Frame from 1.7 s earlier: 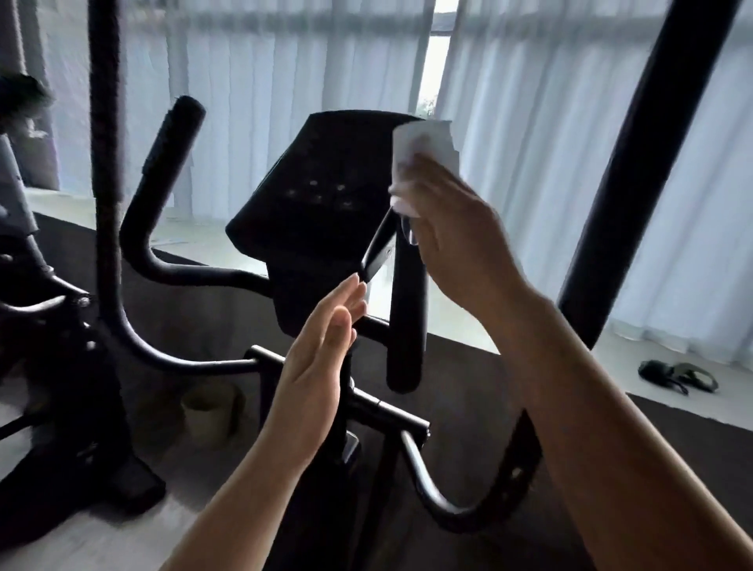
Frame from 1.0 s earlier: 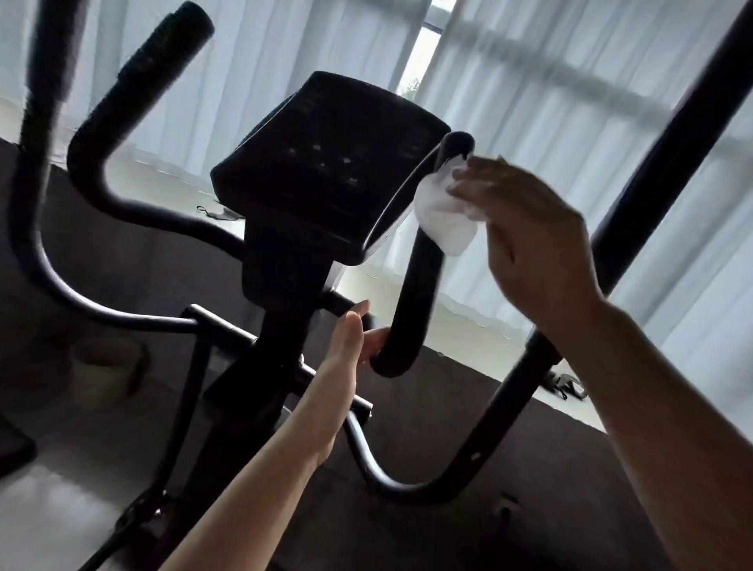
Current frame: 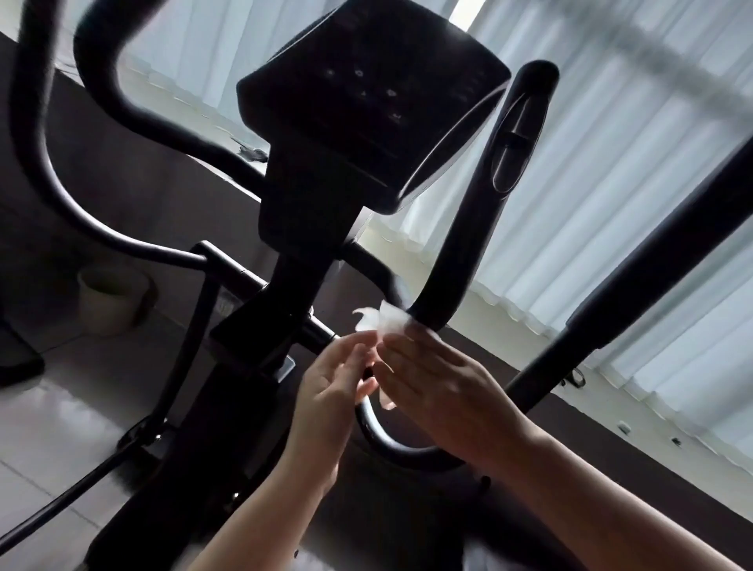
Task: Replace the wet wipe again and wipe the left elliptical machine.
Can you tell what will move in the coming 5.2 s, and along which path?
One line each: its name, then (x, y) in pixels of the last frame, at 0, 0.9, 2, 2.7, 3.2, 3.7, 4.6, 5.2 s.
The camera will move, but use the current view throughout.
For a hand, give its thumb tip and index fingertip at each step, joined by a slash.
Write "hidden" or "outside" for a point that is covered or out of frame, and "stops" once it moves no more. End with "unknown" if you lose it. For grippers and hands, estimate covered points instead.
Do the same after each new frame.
white wet wipe: (385, 324) (365, 230) (393, 284) (383, 270) (394, 274) (387, 293) (422, 335) (450, 379)
left hand: (361, 346)/(381, 332) (373, 269)/(368, 242) (369, 290)/(395, 260) (398, 279)/(423, 282) (393, 283)/(413, 285) (381, 308)/(413, 313) (404, 368)/(429, 351) (438, 394)/(463, 371)
right hand: (393, 365)/(384, 358) (413, 314)/(420, 270) (412, 295)/(408, 257) (412, 297)/(407, 266) (411, 302)/(412, 258) (412, 318)/(417, 248) (491, 314)/(496, 252) (437, 383)/(444, 361)

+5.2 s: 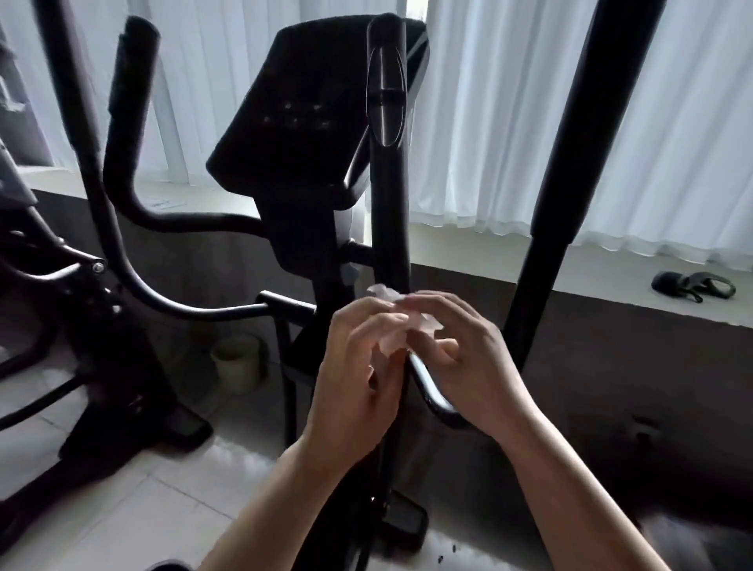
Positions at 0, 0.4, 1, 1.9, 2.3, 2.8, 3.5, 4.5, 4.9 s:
white wet wipe: (402, 323) (376, 187) (406, 292) (386, 107) (392, 47) (352, 100) (387, 308) (249, 536) (430, 512)
left hand: (402, 340)/(400, 310) (355, 255)/(351, 215) (368, 276)/(384, 247) (331, 150)/(352, 118) (343, 113)/(366, 87) (305, 144)/(312, 112) (348, 310)/(366, 279) (220, 522)/(230, 519) (424, 475)/(416, 487)
right hand: (401, 330)/(386, 308) (374, 219)/(372, 195) (405, 312)/(393, 304) (379, 125)/(372, 120) (395, 44)/(387, 38) (355, 130)/(350, 144) (383, 322)/(375, 323) (246, 514)/(243, 509) (430, 468)/(433, 487)

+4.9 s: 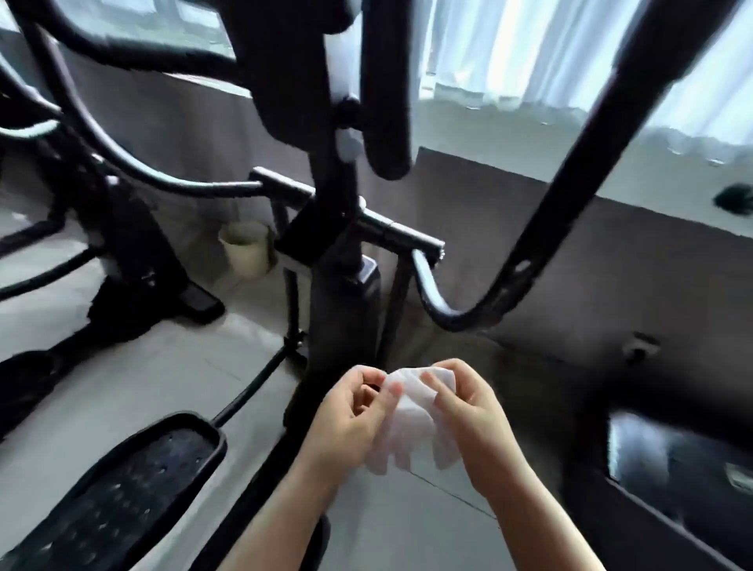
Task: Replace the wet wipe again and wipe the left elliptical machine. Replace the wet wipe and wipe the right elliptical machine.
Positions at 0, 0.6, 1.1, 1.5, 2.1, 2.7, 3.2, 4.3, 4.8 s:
white wet wipe: (411, 414) (612, 346) (556, 255) (515, 193) (472, 142) (348, 120) (250, 101) outside outside
left hand: (409, 380)/(400, 389) (617, 368)/(595, 344) (571, 248)/(549, 254) (512, 189)/(509, 191) (483, 133)/(469, 130) (344, 105)/(336, 116) (246, 81)/(243, 90) (3, 108)/(8, 119) outside
right hand: (418, 373)/(419, 390) (614, 311)/(621, 326) (558, 247)/(548, 240) (515, 185)/(521, 181) (455, 133)/(461, 139) (339, 111)/(338, 119) (220, 81)/(231, 105) outside outside

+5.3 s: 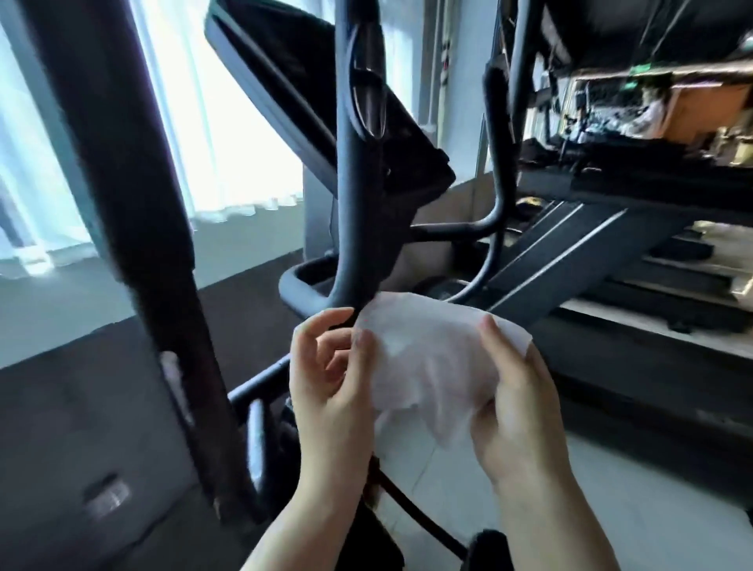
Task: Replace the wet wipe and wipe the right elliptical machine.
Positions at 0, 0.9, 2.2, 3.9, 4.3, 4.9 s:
white wet wipe: (433, 359) (431, 247) (370, 58) hidden hidden (382, 303)
left hand: (367, 331)/(356, 318) (428, 309)/(420, 237) (336, 223)/(336, 175) unknown
right hand: (475, 321)/(465, 322) (413, 240)/(418, 204) (355, 117)/(333, 123) unknown

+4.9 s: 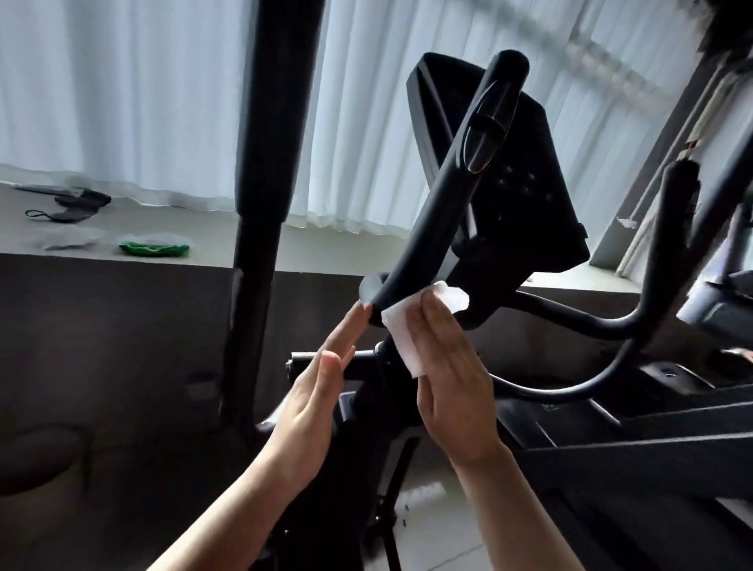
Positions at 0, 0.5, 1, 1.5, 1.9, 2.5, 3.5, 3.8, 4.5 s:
white wet wipe: (418, 320) (439, 241) (395, 407) (369, 241) (396, 287) (391, 295) (425, 188) (379, 271) (348, 291)
left hand: (328, 347)/(361, 310) (319, 394)/(341, 372) (304, 385)/(334, 365) (323, 377)/(338, 349) (309, 397)/(306, 354) (337, 328)/(346, 296) (332, 323)/(354, 298) (338, 337)/(354, 306) (309, 363)/(323, 334)
right hand: (433, 338)/(427, 298) (410, 257)/(399, 244) (402, 380)/(397, 377) (386, 215)/(371, 208) (361, 310)/(360, 304) (400, 326)/(385, 321) (434, 195)/(418, 192) (370, 294)/(375, 300) (355, 326)/(367, 338)

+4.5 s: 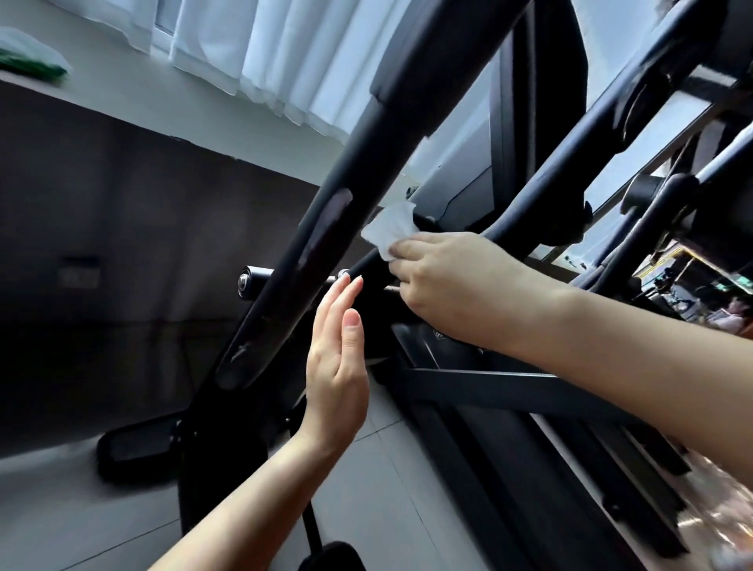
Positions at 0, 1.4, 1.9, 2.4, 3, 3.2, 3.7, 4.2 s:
white wet wipe: (392, 228) (481, 276) (428, 236) (451, 224) (473, 261) (525, 290) (508, 260) (403, 331)
left hand: (348, 310)/(360, 275) (579, 213)/(546, 149) (583, 211)/(501, 143) (575, 217)/(485, 138) (583, 217)/(490, 147) (556, 200)/(504, 190) (513, 214)/(469, 212) (498, 311)/(520, 240)
right hand: (402, 274)/(395, 284) (477, 294)/(473, 265) (429, 245)/(422, 220) (446, 230)/(433, 206) (474, 263)/(456, 237) (532, 290)/(523, 258) (480, 300)/(497, 264) (410, 343)/(402, 315)

